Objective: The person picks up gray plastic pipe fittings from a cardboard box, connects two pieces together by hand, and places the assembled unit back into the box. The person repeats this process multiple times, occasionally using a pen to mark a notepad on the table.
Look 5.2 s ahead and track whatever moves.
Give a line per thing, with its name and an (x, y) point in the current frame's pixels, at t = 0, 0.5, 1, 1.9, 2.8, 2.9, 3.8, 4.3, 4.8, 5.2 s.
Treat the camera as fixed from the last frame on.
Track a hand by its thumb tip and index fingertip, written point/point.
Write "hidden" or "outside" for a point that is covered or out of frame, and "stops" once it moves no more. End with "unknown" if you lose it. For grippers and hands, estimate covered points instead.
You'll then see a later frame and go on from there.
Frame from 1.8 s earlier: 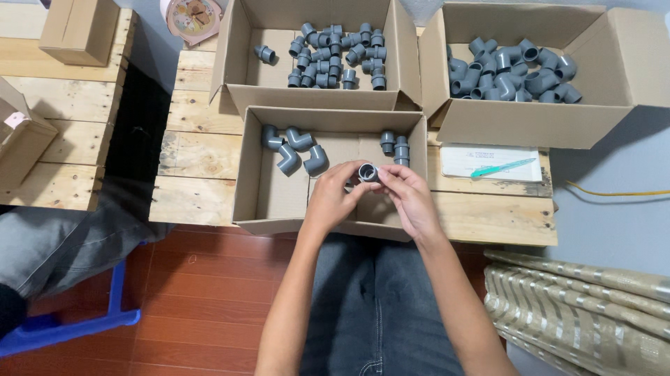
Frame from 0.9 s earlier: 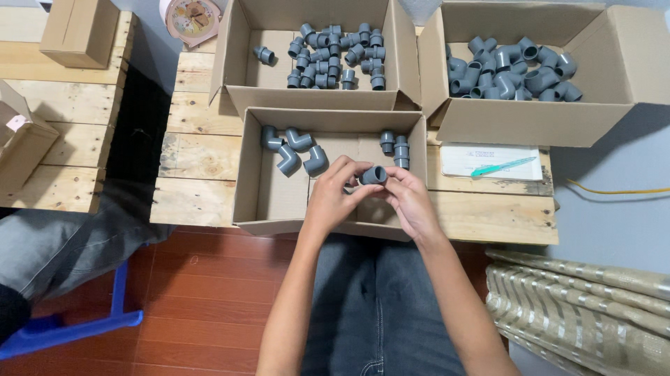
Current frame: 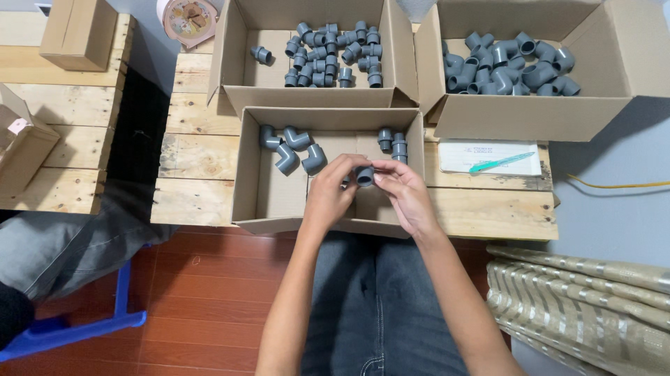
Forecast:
left hand: (361, 182)/(374, 164) (369, 184)/(366, 162) (376, 183)/(367, 163) (374, 187)/(369, 162) (378, 192)/(377, 167) (372, 189)/(377, 166) (363, 184)/(366, 165) (373, 180)/(366, 170) (377, 185)/(370, 168) (376, 189)/(376, 165)
right hand: (376, 179)/(374, 162) (376, 172)/(373, 163) (379, 172)/(371, 164) (377, 169)/(371, 169) (378, 181)/(367, 168) (380, 182)/(370, 164) (371, 177)/(374, 155) (379, 166)/(371, 173) (379, 178)/(367, 176) (383, 178)/(373, 163)

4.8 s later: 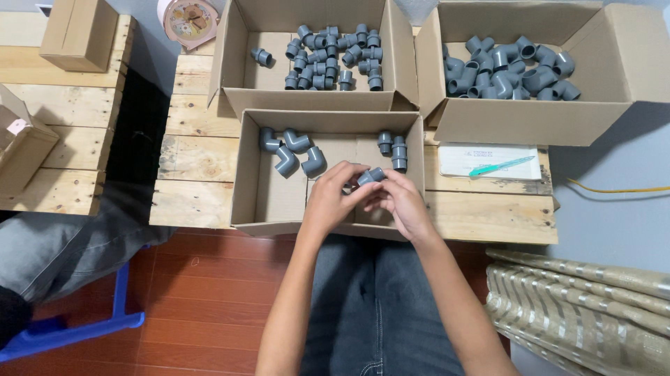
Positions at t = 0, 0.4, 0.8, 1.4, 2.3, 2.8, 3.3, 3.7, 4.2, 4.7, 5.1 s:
left hand: (377, 187)/(369, 170) (375, 191)/(376, 167) (369, 189)/(376, 169) (368, 187)/(368, 164) (361, 190)/(368, 166) (369, 190)/(369, 165) (375, 187)/(369, 158) (375, 188)/(369, 155) (376, 192)/(371, 167) (376, 185)/(374, 163) (375, 183)/(371, 160)
right hand: (379, 180)/(367, 178) (382, 181)/(373, 165) (380, 187)/(375, 160) (367, 183)/(373, 158) (377, 178)/(379, 164) (367, 180)/(372, 165) (376, 170)/(373, 164) (380, 167)/(371, 170) (383, 164)/(378, 171) (381, 166)/(377, 164) (382, 169)/(378, 164)

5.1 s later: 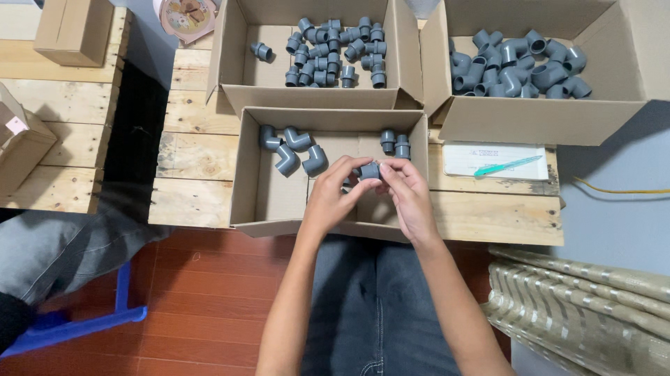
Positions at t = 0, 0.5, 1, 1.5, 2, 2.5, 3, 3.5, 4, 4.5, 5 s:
gray straight pipe adapter: (372, 171) (372, 170) (371, 168) (371, 169) (371, 170) (371, 170) (369, 172) (369, 173) (367, 172) (367, 172) (347, 77)
left hand: (378, 183)/(374, 159) (377, 182)/(372, 156) (376, 179)/(372, 154) (375, 183)/(370, 158) (376, 186)/(372, 159) (377, 186)/(372, 158) (374, 187)/(370, 162) (374, 189)/(370, 165) (378, 189)/(372, 164) (374, 190)/(368, 165) (360, 89)/(345, 89)

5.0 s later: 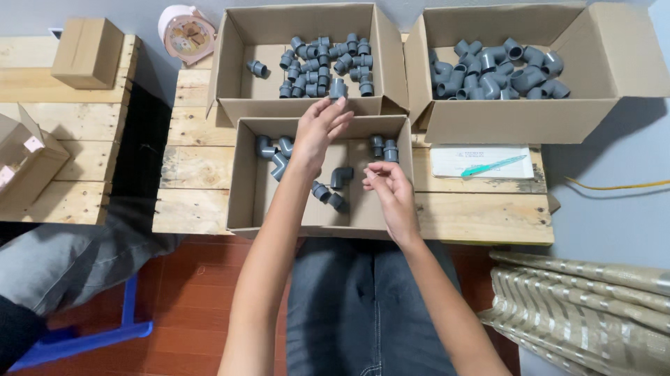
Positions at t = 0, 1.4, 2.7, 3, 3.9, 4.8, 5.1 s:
green pen: (493, 165) (531, 156) (506, 168) (483, 164) (476, 158) (485, 155) (485, 155)
gray straight pipe adapter: (377, 145) (377, 145) (377, 145) (377, 145) (375, 158) (364, 172) (366, 172)
left hand: (344, 97)/(333, 99) (485, 211)/(476, 189) (476, 215)/(474, 197) (456, 272)/(462, 259) (366, 164)/(372, 151) (373, 185)/(373, 159) (370, 185)/(371, 160)
right hand: (371, 172)/(370, 165) (505, 151)/(507, 149) (502, 152)/(504, 154) (501, 165)/(498, 159) (503, 165)/(498, 155) (373, 167)/(369, 164) (377, 162)/(370, 161)

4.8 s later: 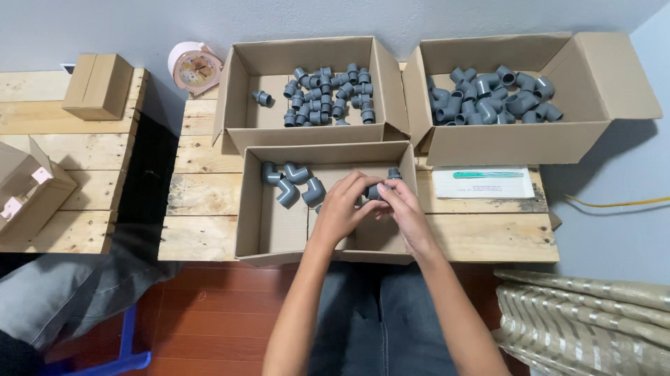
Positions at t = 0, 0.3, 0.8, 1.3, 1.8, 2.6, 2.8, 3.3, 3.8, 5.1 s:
left hand: (383, 205)/(382, 180) (380, 205)/(380, 180) (378, 205)/(378, 182) (381, 205)/(381, 182) (377, 200)/(376, 180) (372, 203)/(372, 182) (376, 206)/(374, 184) (374, 205)/(376, 184) (378, 207)/(377, 186) (371, 210)/(371, 188)
right hand: (381, 186)/(377, 183) (385, 181)/(378, 180) (379, 179)/(373, 184) (382, 178)/(376, 176) (385, 179)/(378, 173) (379, 190)/(378, 173) (376, 189)/(375, 178) (369, 193)/(374, 186) (376, 184)/(380, 186) (373, 191)/(375, 180)

